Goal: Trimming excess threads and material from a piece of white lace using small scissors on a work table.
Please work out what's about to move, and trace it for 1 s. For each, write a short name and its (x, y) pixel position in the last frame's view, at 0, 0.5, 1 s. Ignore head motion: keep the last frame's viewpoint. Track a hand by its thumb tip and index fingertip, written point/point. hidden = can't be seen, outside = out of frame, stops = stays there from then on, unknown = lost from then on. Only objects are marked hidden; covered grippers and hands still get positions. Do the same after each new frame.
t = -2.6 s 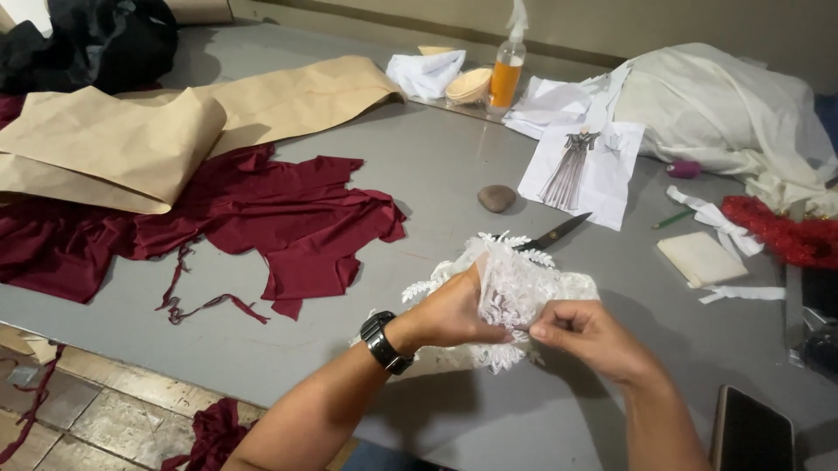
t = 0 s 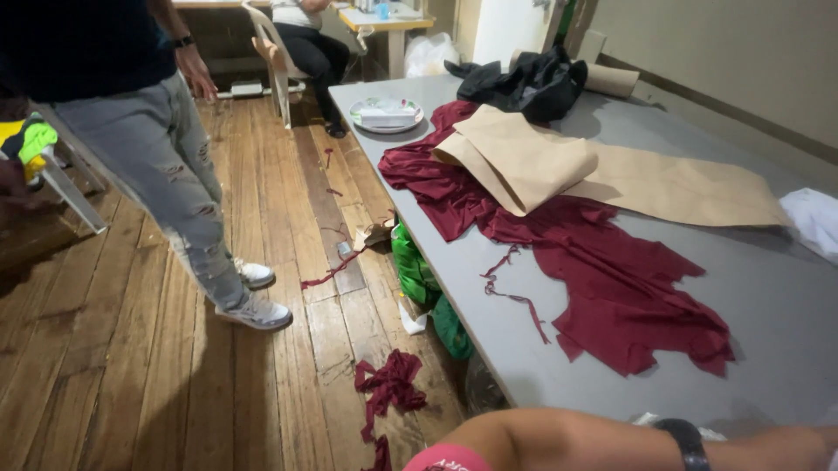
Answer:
white lace fabric: (681, 429) outside outside
left hand: (834, 470)/outside outside outside/(834, 406)

